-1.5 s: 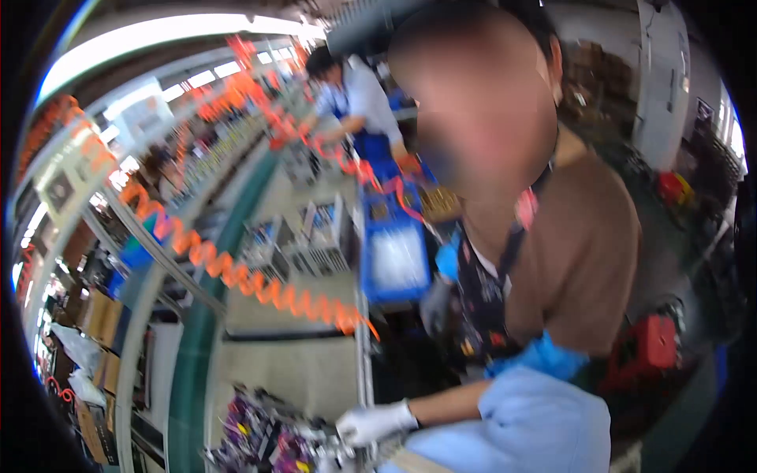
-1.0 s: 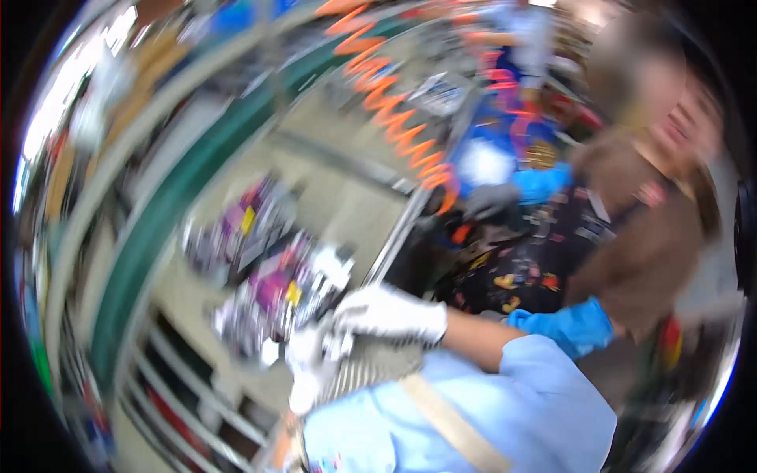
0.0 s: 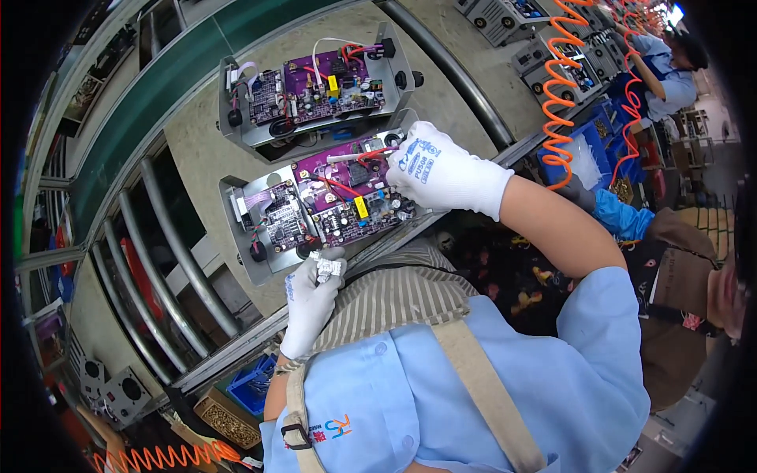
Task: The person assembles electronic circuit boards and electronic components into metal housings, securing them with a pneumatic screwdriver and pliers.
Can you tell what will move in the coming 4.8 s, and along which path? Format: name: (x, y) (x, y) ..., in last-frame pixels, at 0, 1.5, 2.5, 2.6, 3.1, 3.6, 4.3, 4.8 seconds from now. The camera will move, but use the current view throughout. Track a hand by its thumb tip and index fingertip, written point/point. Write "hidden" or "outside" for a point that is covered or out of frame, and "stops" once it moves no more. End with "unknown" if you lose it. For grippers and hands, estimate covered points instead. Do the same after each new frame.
bunch of twisted wires with white connectors: (329, 270) (287, 222) (249, 253) (272, 232) (339, 226) (649, 167) (376, 192) (305, 62)
left hand: (336, 277)/(339, 253) (301, 222)/(306, 198) (259, 252)/(269, 239) (289, 249)/(301, 239) (348, 233)/(346, 221) (563, 200)/(581, 159) (451, 163)/(494, 120) (319, 74)/(315, 75)
right hand: (401, 184)/(411, 183) (395, 179)/(393, 174) (367, 191)/(353, 173) (334, 216)/(313, 190) (366, 224)/(359, 214) (386, 72)/(384, 71) (388, 79)/(385, 82) (369, 77)/(363, 73)

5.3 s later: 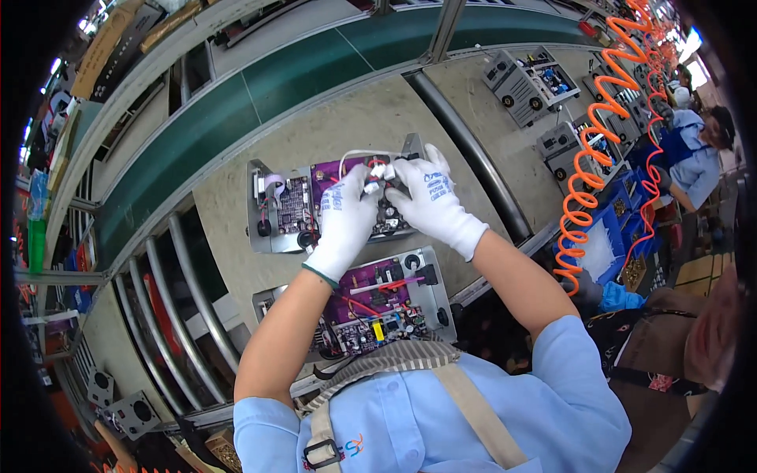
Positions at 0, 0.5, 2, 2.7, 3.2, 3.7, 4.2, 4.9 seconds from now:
bunch of twisted wires with white connectors: (378, 179) (245, 191) (275, 283) (275, 286) (273, 272) (307, 258) (233, 239) (198, 247)
left hand: (379, 187)/(372, 177) (254, 193)/(261, 180) (283, 273)/(291, 257) (286, 276)/(293, 259) (283, 265)/(292, 253) (323, 273)/(332, 258) (234, 236)/(244, 221) (202, 243)/(211, 233)
right hand: (391, 191)/(394, 174) (402, 198)/(402, 195) (406, 208)/(398, 199) (412, 211)/(396, 197) (401, 205)/(392, 202) (311, 275)/(294, 251) (384, 248)/(353, 213) (388, 346)/(383, 330)

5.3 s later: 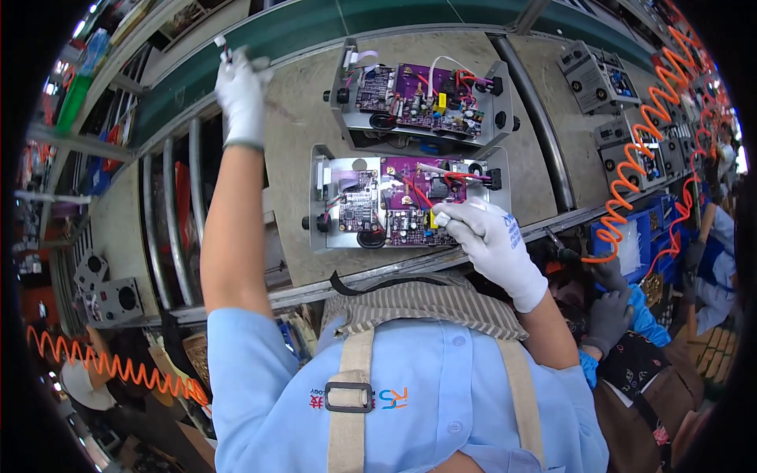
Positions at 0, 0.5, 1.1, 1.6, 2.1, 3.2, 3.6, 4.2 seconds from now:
bunch of twisted wires with white connectors: (226, 54) (406, 265) (380, 264) (288, 223) (341, 142) (361, 130) (361, 133) (277, 166)
left hand: (238, 51)/(248, 50) (387, 272)/(397, 236) (389, 270)/(393, 255) (295, 220)/(298, 198) (392, 200)/(413, 183) (399, 198)/(414, 174) (402, 198)/(417, 170) (297, 167)/(310, 141)
right hand: (449, 224)/(440, 208) (408, 235)/(394, 225) (401, 267)/(406, 263) (398, 225)/(409, 223) (410, 225)/(431, 222) (422, 237)/(448, 235) (415, 235)/(431, 228) (396, 225)/(393, 212)

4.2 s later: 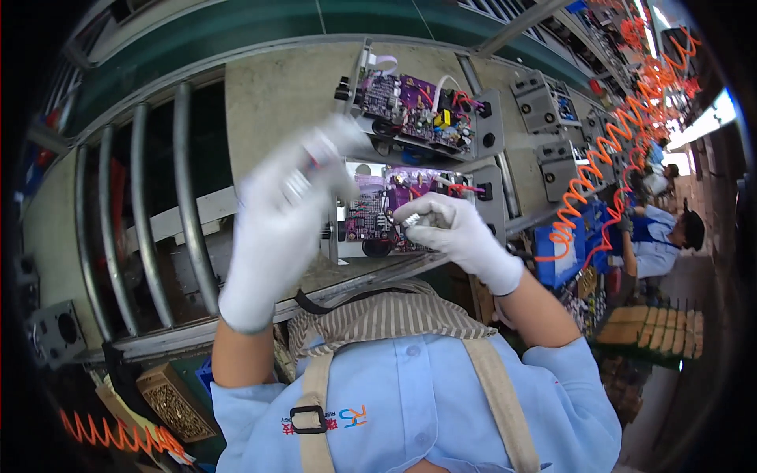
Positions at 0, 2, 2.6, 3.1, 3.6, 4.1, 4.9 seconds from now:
bunch of twisted wires with white connectors: (307, 168) (380, 234) (393, 280) (333, 218) (337, 217) (333, 213) (390, 127)
left hand: (342, 172)/(352, 143) (401, 249)/(410, 246) (395, 285)/(398, 272) (331, 221)/(339, 191) (342, 208)/(353, 186) (330, 212)/(346, 181) (396, 130)/(401, 114)
right hand: (408, 236)/(401, 223) (412, 219)/(390, 210) (415, 294)/(415, 295) (409, 104)/(422, 108) (416, 125)/(429, 133) (416, 122)/(420, 124) (407, 111)/(403, 115)

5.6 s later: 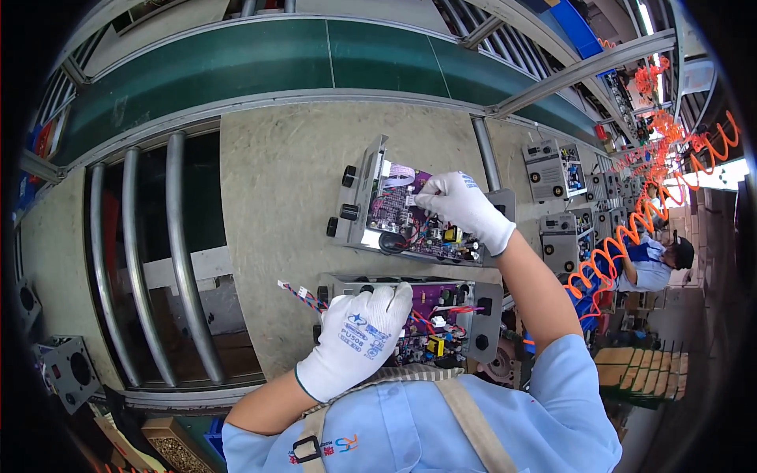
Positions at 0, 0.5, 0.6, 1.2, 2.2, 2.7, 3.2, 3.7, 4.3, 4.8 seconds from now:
bunch of twisted wires with white connectors: (317, 305) (361, 304) (380, 308) (425, 419) hidden hidden hidden hidden hidden hidden
left hand: (393, 319)/(404, 290) (385, 312)/(398, 273) (381, 314)/(393, 272) (439, 419)/(451, 398) (421, 364)/(442, 339) (451, 289)/(448, 278) (440, 286)/(431, 275) (433, 282)/(428, 272) (446, 291)/(425, 268) (435, 347)/(437, 323)
right hand: (416, 200)/(430, 208) (410, 200)/(419, 201) (418, 231)/(424, 207) (449, 411)/(440, 410) (458, 300)/(462, 300) (453, 302)/(461, 308) (453, 301)/(462, 306) (447, 302)/(462, 305) (469, 306)/(476, 293) (433, 339)/(432, 328)

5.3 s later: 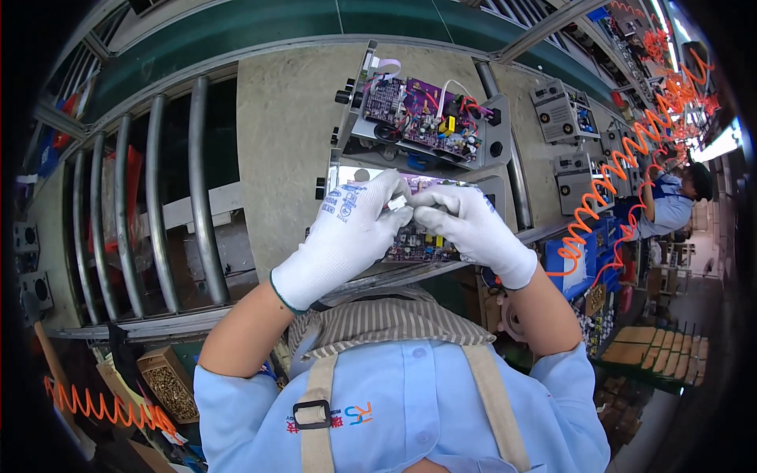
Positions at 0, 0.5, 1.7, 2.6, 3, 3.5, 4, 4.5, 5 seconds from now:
left hand: (407, 212)/(399, 200) (347, 187)/(355, 179) (356, 188)/(362, 177) (438, 206)/(443, 129) (408, 184)/(413, 156) (446, 91)/(442, 85) (448, 93)/(443, 92) (384, 53)/(384, 56) (368, 76)/(365, 52)
right hand: (416, 218)/(411, 218) (404, 230)/(416, 234) (408, 238)/(424, 244) (527, 163)/(507, 156) (461, 81)/(463, 88) (464, 110)/(472, 118) (462, 108)/(471, 117) (460, 112)/(477, 117) (477, 104)/(466, 94)

